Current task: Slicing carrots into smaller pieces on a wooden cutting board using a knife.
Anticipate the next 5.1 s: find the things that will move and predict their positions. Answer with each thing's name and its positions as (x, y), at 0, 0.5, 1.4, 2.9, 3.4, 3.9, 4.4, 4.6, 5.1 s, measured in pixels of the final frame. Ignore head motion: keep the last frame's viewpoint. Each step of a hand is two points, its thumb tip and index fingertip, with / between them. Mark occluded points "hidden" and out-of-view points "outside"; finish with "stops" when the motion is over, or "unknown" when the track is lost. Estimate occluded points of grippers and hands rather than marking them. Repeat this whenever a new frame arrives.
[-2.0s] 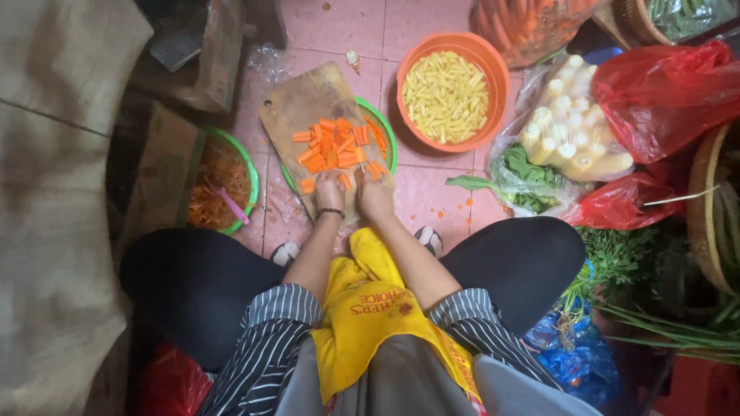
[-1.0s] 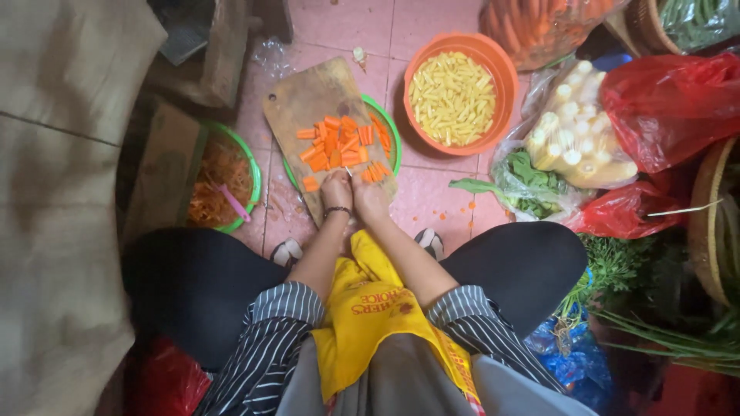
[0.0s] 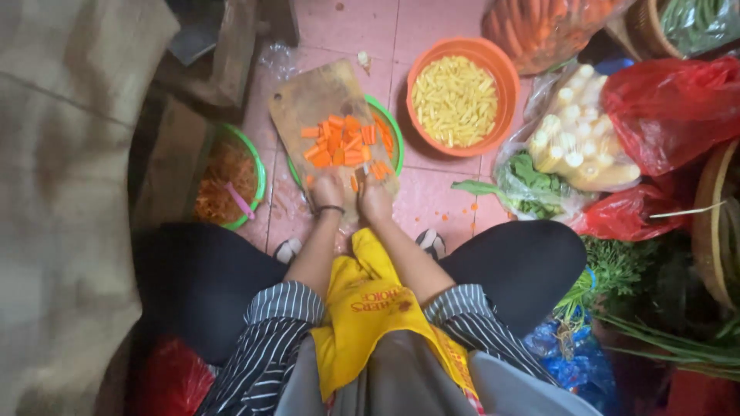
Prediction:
small kitchen knife: (362, 174) (356, 185) (353, 183) (356, 185) (354, 185) (351, 186) (355, 183) (350, 184) (360, 183)
wooden cutting board: (332, 139) (323, 155) stops
carrot piece: (309, 180) (309, 180) (346, 194) hidden hidden hidden hidden hidden hidden
left hand: (336, 172)/(333, 179) (313, 187)/(290, 175) (343, 180)/(344, 183) (336, 197)/(337, 191) (334, 191)/(328, 189) (345, 194)/(343, 188) stops
right hand: (360, 185)/(366, 179) (360, 194)/(365, 186) (359, 196)/(362, 186) (354, 196)/(362, 193) (355, 197)/(362, 193) (354, 195)/(359, 189) (355, 194)/(357, 185) (354, 194)/(357, 185) (357, 193)/(366, 182)

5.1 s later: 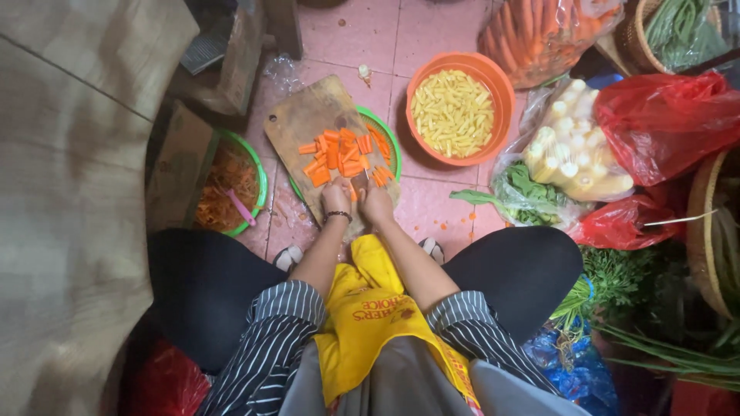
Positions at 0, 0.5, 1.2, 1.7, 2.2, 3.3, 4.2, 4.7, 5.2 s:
small kitchen knife: (362, 180) (349, 183) (355, 183) (355, 181) (352, 181) (353, 180) (351, 178) (359, 177) (350, 194)
wooden cutting board: (330, 153) (330, 153) (330, 153) (330, 153) (330, 153) (330, 153) (330, 153) (330, 153) (322, 166)
left hand: (344, 190)/(346, 184) (342, 192)/(343, 189) (332, 180)/(336, 183) (336, 186)/(332, 185) (340, 180)/(338, 186) (343, 195)/(343, 183) (343, 190)/(345, 184) (315, 192)/(296, 177) (317, 209)/(284, 197)
right hand: (359, 190)/(367, 179) (355, 193)/(359, 187) (354, 190)/(364, 185) (353, 190)/(361, 187) (350, 190)/(359, 185) (354, 189)/(357, 184) (353, 191)/(358, 184) (358, 186)/(366, 183) (360, 205)/(360, 198)

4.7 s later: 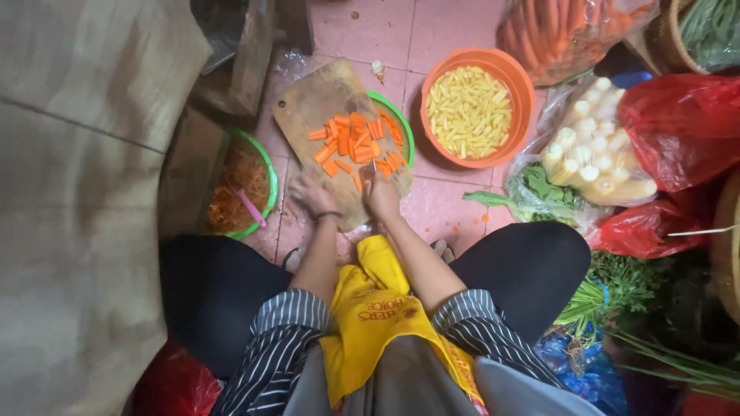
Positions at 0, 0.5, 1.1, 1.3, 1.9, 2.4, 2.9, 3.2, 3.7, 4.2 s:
small kitchen knife: (370, 170) (361, 187) stops
wooden cutting board: (340, 141) (332, 157) stops
carrot piece: hidden hidden (325, 209) (325, 209) (325, 209) (325, 209) (325, 209) (325, 209) (356, 209) (355, 205)
left hand: (325, 184)/(306, 168) (325, 200)/(292, 187) (348, 186)/(351, 181) (357, 191)/(359, 184) (345, 185)/(348, 189) (354, 193)/(355, 192) (357, 190)/(357, 188) (314, 187)/(310, 183) (357, 205)/(352, 193) (354, 202)/(348, 191)
right hand: (368, 179)/(377, 176) (370, 199)/(371, 192) (371, 200)/(378, 198) (369, 198)/(376, 196) stops

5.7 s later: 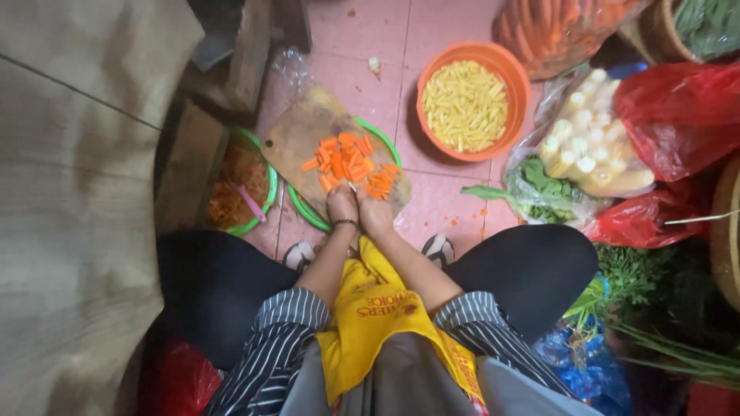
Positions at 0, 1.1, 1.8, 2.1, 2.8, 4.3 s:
left hand: (351, 189)/(351, 191) (328, 191)/(320, 176) (340, 191)/(345, 194) (346, 200)/(347, 193) stops

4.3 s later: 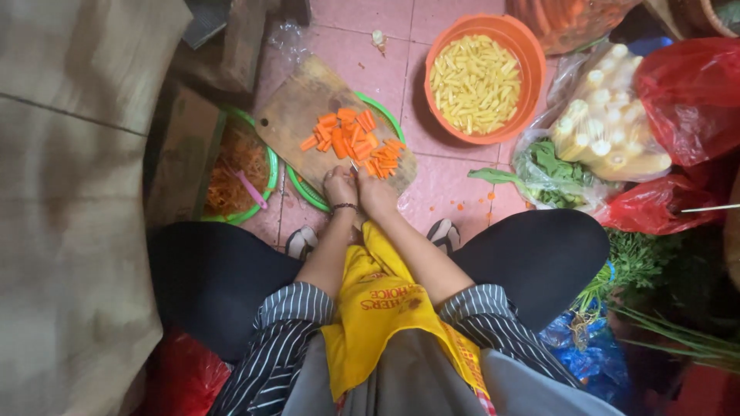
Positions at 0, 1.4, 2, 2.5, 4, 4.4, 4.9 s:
small kitchen knife: (355, 168) (355, 158) (352, 158) (357, 161) (347, 152) stops
left hand: (348, 177)/(347, 173) (337, 168)/(336, 168) (345, 169)/(346, 169) (305, 145)/(306, 142) (344, 161)/(341, 161) (339, 162)/(338, 158) (341, 156)/(340, 158)
right hand: (360, 180)/(364, 175) (355, 169)/(362, 165) (357, 173)/(361, 167) (357, 173)/(364, 169) (353, 163)/(357, 161) (354, 164)/(360, 162) (351, 168)/(354, 165)

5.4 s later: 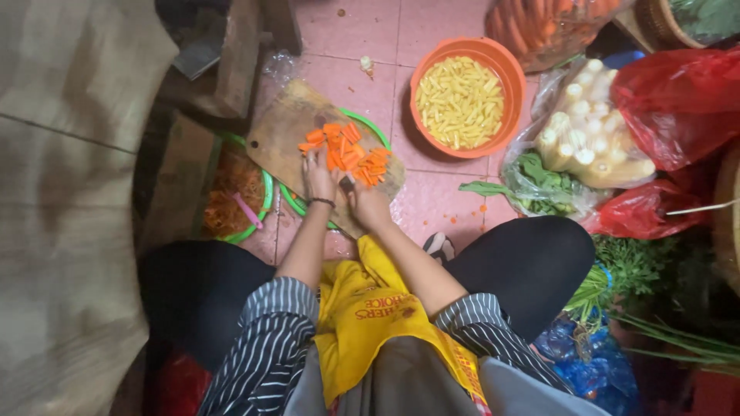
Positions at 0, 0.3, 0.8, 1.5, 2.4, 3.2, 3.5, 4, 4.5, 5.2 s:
small kitchen knife: (347, 181) (354, 180) (350, 176) (350, 173) (351, 179) (349, 183) (351, 174) (345, 179) (366, 188) (361, 194)
wooden cutting board: (325, 156) (325, 156) (325, 156) (325, 156) (325, 156) (325, 156) (325, 156) (325, 156) (342, 165) (330, 176)
left hand: (332, 168)/(324, 149) (342, 190)/(335, 172) (348, 191)/(340, 179) (340, 184)/(343, 179) (325, 169)/(325, 158) (341, 185)/(343, 181) (336, 185)/(339, 182) (337, 179)/(334, 178) (342, 207)/(302, 204) (322, 177)/(318, 172)
right hand: (350, 193)/(358, 190) (355, 192)/(363, 190) (355, 188)/(360, 184) (355, 186)/(358, 181) (352, 188)/(360, 183) (354, 192)/(357, 189) (356, 185)/(359, 184) (351, 184)/(353, 185) (373, 194)/(377, 196) (366, 204)/(371, 202)

